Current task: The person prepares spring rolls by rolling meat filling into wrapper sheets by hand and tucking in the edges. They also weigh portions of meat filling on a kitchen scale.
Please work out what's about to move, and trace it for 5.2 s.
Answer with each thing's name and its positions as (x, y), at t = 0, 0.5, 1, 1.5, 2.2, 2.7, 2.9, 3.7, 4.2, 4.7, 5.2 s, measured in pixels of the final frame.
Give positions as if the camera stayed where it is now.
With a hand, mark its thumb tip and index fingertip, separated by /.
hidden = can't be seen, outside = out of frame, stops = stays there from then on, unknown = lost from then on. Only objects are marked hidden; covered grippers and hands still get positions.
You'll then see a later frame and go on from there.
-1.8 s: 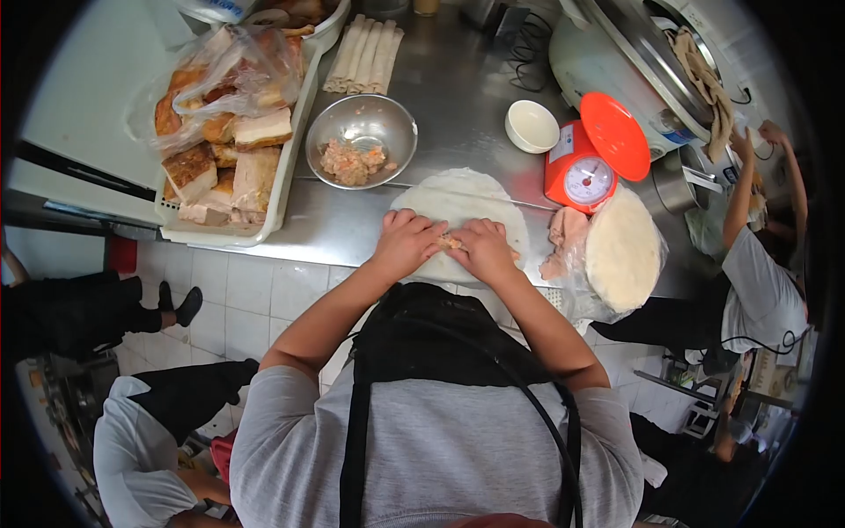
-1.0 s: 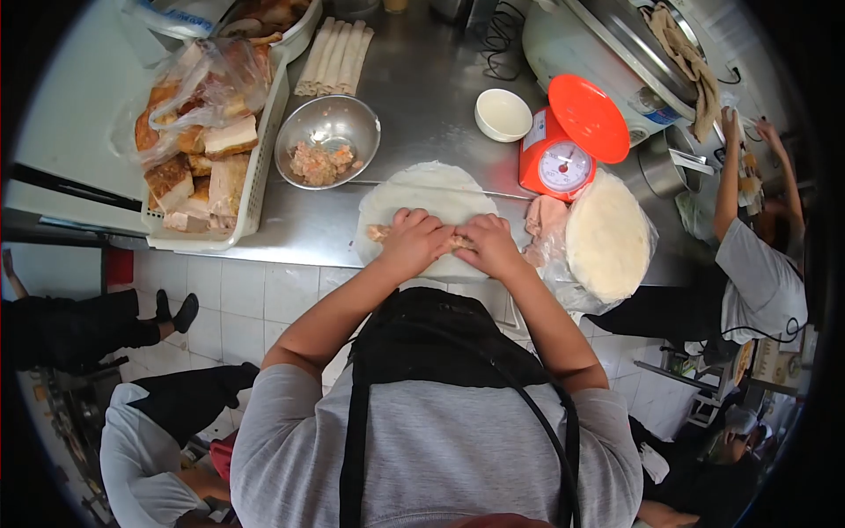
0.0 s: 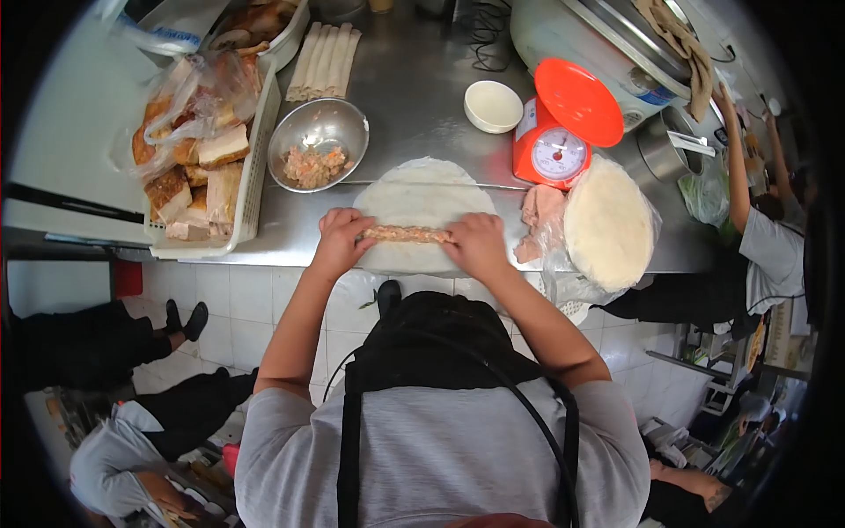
spring roll wrapper with meat filling: (424, 220) (424, 225) (422, 225) (423, 221) (429, 205) (428, 203) (427, 203) (425, 206) (437, 211) (434, 211) (427, 204)
left hand: (371, 244)/(372, 221) (367, 243)/(369, 220) (375, 273)/(374, 236) (397, 257)/(397, 249) (405, 199)/(394, 200) (421, 189)/(410, 170) (421, 190)/(409, 169) (426, 184)/(412, 166) (460, 185)/(440, 164) (459, 186)/(438, 164) (445, 184)/(437, 164)
right hand: (448, 245)/(451, 232) (477, 252)/(479, 231) (476, 251)/(482, 219) (452, 284)/(452, 251) (437, 242)/(435, 221) (421, 236)/(419, 219) (419, 238)/(417, 220) (452, 239)/(453, 222) (469, 244)/(473, 228) (448, 246)/(454, 229) (407, 237)/(415, 222)

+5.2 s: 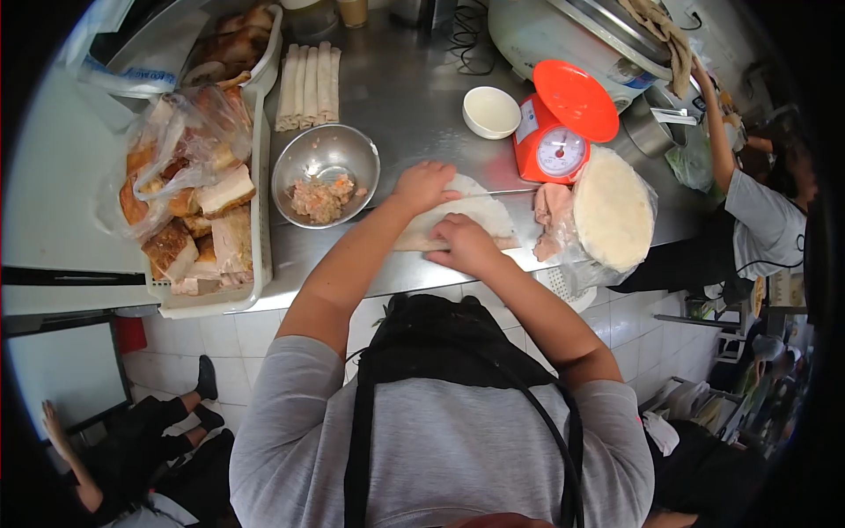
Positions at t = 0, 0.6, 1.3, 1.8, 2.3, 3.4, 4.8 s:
left hand: (457, 197)/(446, 178) (450, 195)/(444, 177) (449, 195)/(443, 176) (450, 194)/(442, 176) (450, 193)/(442, 176) (436, 193)/(437, 175) (399, 247)/(399, 235)
right hand: (433, 256)/(438, 240) (407, 261)/(411, 240) (383, 264)/(386, 246) (394, 268)/(400, 251) (419, 269)/(426, 251) (435, 265)/(439, 248) (499, 234)/(500, 229)

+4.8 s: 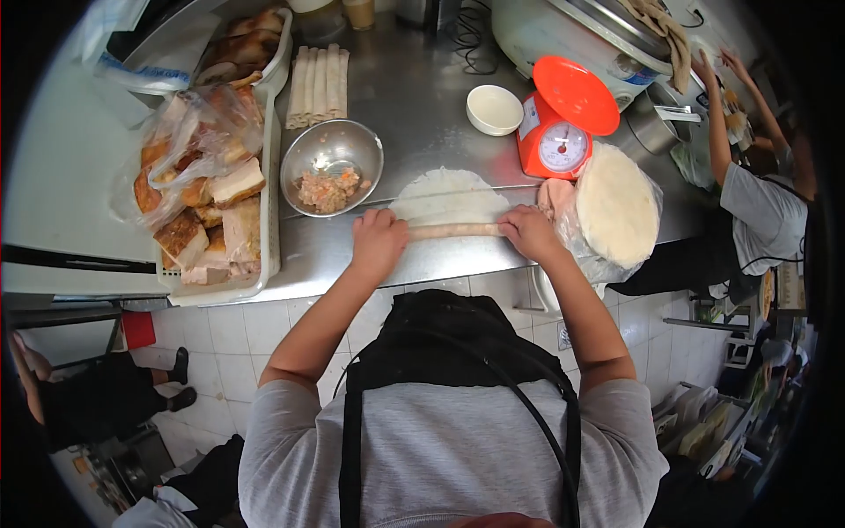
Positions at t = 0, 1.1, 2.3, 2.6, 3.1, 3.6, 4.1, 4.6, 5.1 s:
spring roll wrapper with meat filling: (452, 219) (444, 215) (450, 209) (448, 202) (448, 200) stops
left hand: (404, 239)/(403, 227) (410, 232)/(409, 221) (406, 223)/(400, 212) (404, 208)/(400, 208) (431, 216)/(434, 199) (432, 207)/(431, 195) (449, 209)/(453, 194) stops
right hand: (502, 228)/(503, 223) (465, 242)/(464, 224) (504, 213)/(505, 206) (494, 198)/(495, 191) (470, 215)/(468, 192) (472, 205)/(470, 193) (491, 152)/(487, 125) (498, 183)/(476, 182) (485, 176)/(455, 176)

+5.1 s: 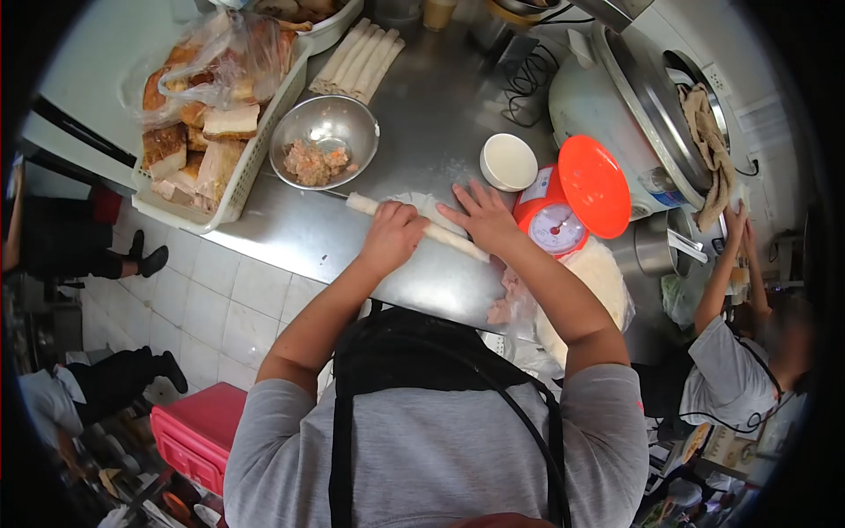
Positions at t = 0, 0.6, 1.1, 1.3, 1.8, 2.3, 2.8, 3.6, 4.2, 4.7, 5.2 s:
spring roll wrapper with meat filling: (424, 224) (419, 224) (412, 221) (413, 221) (405, 219) (398, 219) (419, 227) (430, 214) (432, 200) (418, 231) (413, 246)
left hand: (418, 233)/(427, 223) (399, 229)/(404, 212) (386, 223)/(389, 208) (386, 223)/(389, 206) (383, 224)/(388, 207) (367, 220)/(367, 202) (400, 244)/(410, 224) (415, 209)/(423, 196) (425, 204)/(432, 191) (408, 241)/(416, 229) (401, 200)/(409, 214)
right hand: (468, 221)/(440, 209) (513, 188)/(502, 164) (448, 220)/(426, 209) (437, 210)/(415, 196) (410, 219)/(414, 180) (396, 243)/(379, 202) (424, 249)/(427, 219) (440, 219)/(438, 209) (439, 211)/(438, 193) (423, 245)/(423, 228) (414, 271)/(414, 244)

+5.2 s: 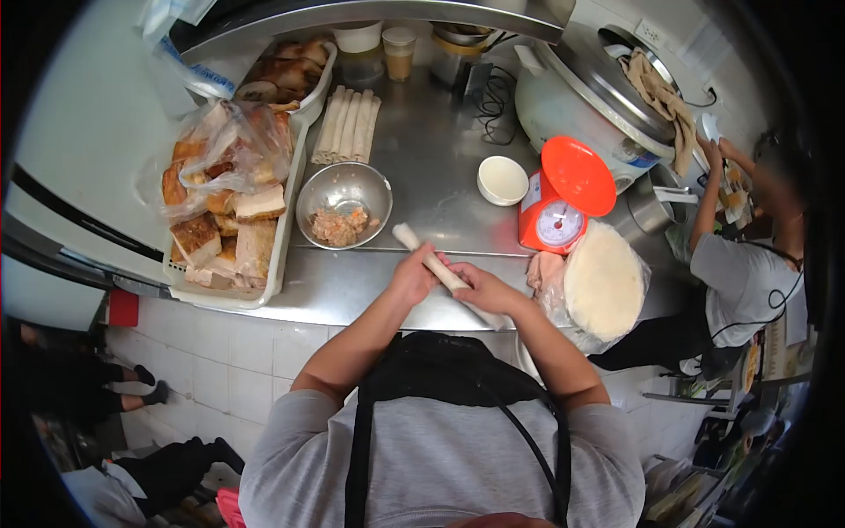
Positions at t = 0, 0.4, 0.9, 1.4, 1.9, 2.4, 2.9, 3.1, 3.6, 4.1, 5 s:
spring roll wrapper with meat filling: (445, 275) (462, 217) (470, 222) (480, 232) (457, 259) (462, 236) (468, 240) (472, 243) (478, 234) (434, 216) (484, 229)
left hand: (424, 239)/(433, 249) (480, 219)/(475, 210) (489, 232)/(485, 223) (493, 239)/(492, 226) (482, 270)/(482, 260) (473, 238)/(472, 224) (483, 249)/(481, 232) (492, 246)/(488, 233) (499, 235)/(496, 229) (368, 143)/(380, 146) (504, 238)/(503, 231)
right hand: (452, 295)/(445, 273) (496, 259)/(483, 224) (501, 247)/(487, 216) (494, 228)/(495, 218) (483, 249)/(477, 239) (471, 238)/(476, 233) (477, 269)/(484, 240) (469, 276)/(481, 232) (476, 278)/(490, 226) (471, 277)/(470, 258) (503, 244)/(500, 225)

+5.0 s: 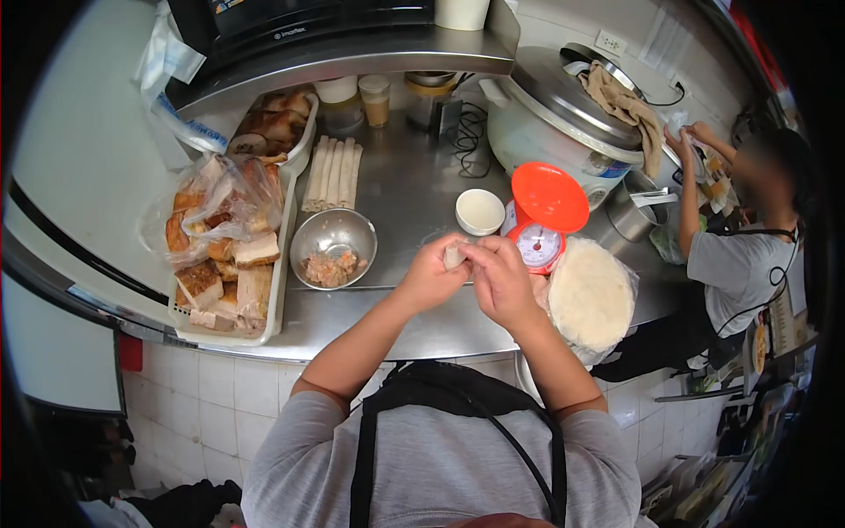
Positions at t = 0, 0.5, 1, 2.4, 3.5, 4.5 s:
spring roll wrapper with meat filling: (453, 257) (457, 269) (461, 265) (440, 267) (316, 173) (316, 173)
steel bowl of meat filling: (333, 248) (333, 248) (333, 248) (333, 248) (345, 254) (445, 216)
left hand: (474, 264)/(472, 257) (471, 276)/(472, 265) (472, 264)/(471, 252) (459, 230)/(460, 230) (332, 286)/(340, 289) (409, 242)/(397, 208)
right hand: (473, 268)/(466, 251) (481, 270)/(469, 257) (474, 259)/(476, 250) (453, 283)/(443, 240) (321, 246)/(316, 238) (435, 240)/(439, 218)

